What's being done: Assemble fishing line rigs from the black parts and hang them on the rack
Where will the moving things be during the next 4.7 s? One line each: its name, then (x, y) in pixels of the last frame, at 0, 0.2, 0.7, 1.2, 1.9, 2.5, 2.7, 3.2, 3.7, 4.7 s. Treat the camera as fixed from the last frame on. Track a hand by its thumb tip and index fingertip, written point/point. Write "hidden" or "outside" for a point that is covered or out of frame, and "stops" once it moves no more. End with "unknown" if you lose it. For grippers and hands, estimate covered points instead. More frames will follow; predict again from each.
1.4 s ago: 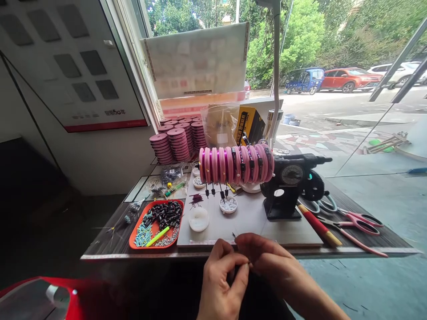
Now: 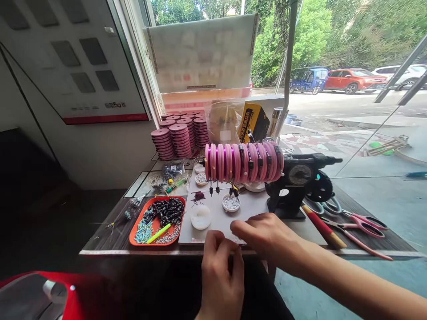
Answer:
fishing line with small black fitting: (234, 242) (237, 230) (268, 263) (276, 269) (234, 231) (271, 263) (275, 265) (231, 237) (257, 266) (248, 255)
left hand: (235, 246)/(242, 255) (236, 254)/(249, 252) (269, 265)/(265, 267) (273, 263)/(275, 273) (240, 251)/(251, 253) (271, 263)/(263, 261) (274, 265)/(271, 267) (243, 253)/(252, 254) (258, 261)/(251, 262) (250, 257)/(247, 261)
right hand: (246, 238)/(240, 242) (235, 223)/(238, 229) (293, 280)/(274, 279) (281, 283)/(284, 301) (233, 226)/(233, 233) (290, 290)/(271, 285) (285, 279)/(280, 291) (229, 232)/(232, 239) (272, 279)/(258, 282) (260, 287)/(251, 291)

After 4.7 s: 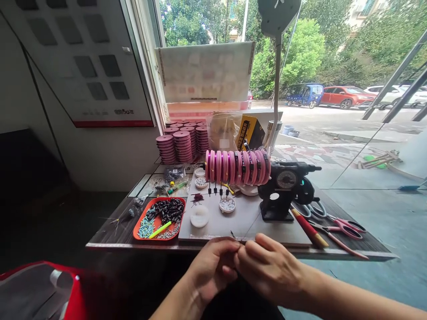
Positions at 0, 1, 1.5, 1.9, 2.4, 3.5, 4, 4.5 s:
fishing line with small black fitting: (240, 245) (236, 241) (235, 238) (233, 243) (233, 239) (234, 242) (211, 229) (254, 255)
left hand: (242, 246)/(238, 250) (236, 245)/(238, 250) (234, 240)/(235, 248) (232, 244)/(235, 247) (233, 242)/(234, 249) (235, 244)/(234, 249) (222, 245)/(231, 243) (257, 259)/(252, 261)
right hand: (248, 268)/(241, 275) (234, 262)/(235, 278) (232, 237)/(227, 241) (228, 259)/(231, 276) (234, 238)/(231, 245) (238, 270)/(234, 276) (203, 223)/(208, 227) (272, 281)/(255, 282)

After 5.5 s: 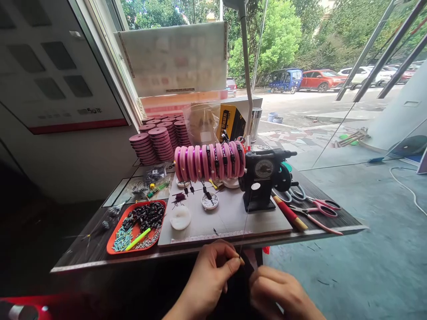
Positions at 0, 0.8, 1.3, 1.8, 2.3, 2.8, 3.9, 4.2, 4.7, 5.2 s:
fishing line with small black fitting: (241, 259) (235, 253) (231, 246) (234, 252) (235, 255) (244, 259) (242, 257) stops
left hand: (247, 257)/(242, 264) (233, 257)/(238, 265) (228, 254)/(236, 253) (237, 252)/(237, 258) (237, 258)/(238, 256) (243, 263)/(241, 263) (244, 258)/(243, 262) (242, 259)/(238, 256) (238, 262)/(240, 263) (244, 258)/(242, 266)
right hand: (252, 293)/(263, 311) (241, 242)/(239, 243) (226, 246)/(235, 254) (232, 251)/(240, 256) (233, 252)/(241, 256) (241, 252)/(248, 258) (276, 267)/(267, 269) (266, 301)/(252, 298) (243, 249)/(250, 265) (241, 250)/(244, 264)

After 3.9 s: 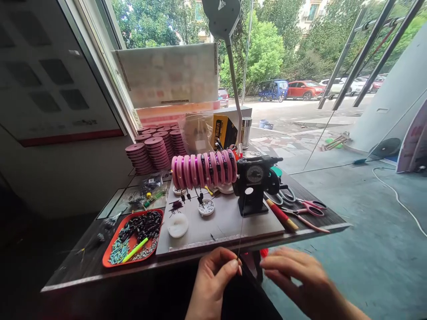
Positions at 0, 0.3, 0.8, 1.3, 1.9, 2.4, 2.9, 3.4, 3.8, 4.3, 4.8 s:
left hand: (240, 260)/(240, 265) (239, 260)/(234, 258) (235, 264)/(237, 266) (240, 259)/(239, 268) (229, 275)/(234, 264) (229, 276)/(232, 262) (227, 279)/(233, 264) (236, 268)/(235, 265) (237, 259)/(231, 255) (239, 259)/(231, 256) (240, 259)/(234, 260)
right hand: (269, 267)/(262, 269) (261, 297)/(249, 297) (239, 251)/(246, 267) (237, 252)/(241, 266) (234, 251)/(239, 260) (232, 254)/(237, 263) (233, 254)/(238, 262) (229, 258)/(233, 266) (239, 258)/(240, 262) (237, 265)/(240, 275) (255, 229)/(257, 243)

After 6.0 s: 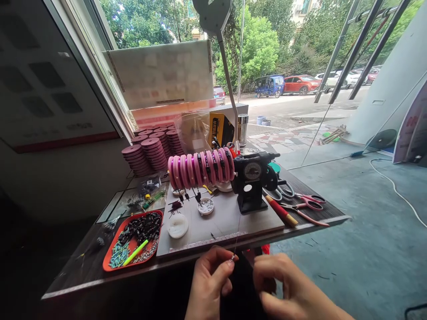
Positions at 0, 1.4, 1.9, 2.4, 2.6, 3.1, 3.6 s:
green-handled needle tool: (135, 252) (135, 252) (135, 252) (189, 253) (232, 253) (233, 247) (228, 300)
fishing line with small black fitting: (234, 257) (207, 257) (201, 258) (194, 259) (190, 260) (197, 256) (195, 267)
left hand: (237, 259)/(233, 258) (209, 255)/(207, 264) (192, 284)/(196, 294) (173, 236)/(171, 242) (179, 252)/(188, 251) (191, 259)/(197, 259) (191, 267)/(194, 264)
right hand: (266, 288)/(267, 297) (239, 240)/(242, 254) unknown

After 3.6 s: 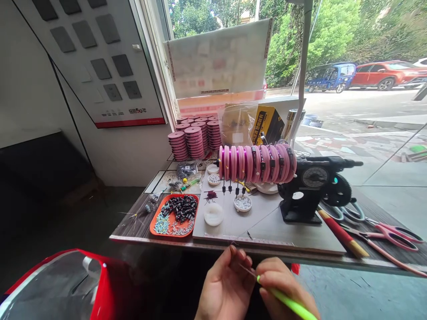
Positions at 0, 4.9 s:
green-handled needle tool: (286, 300) (189, 273)
red and gold rod: (342, 234) (226, 248)
left hand: (233, 251)/(235, 249) (221, 294)/outside
right hand: (264, 291)/(259, 290) (246, 258)/(233, 244)

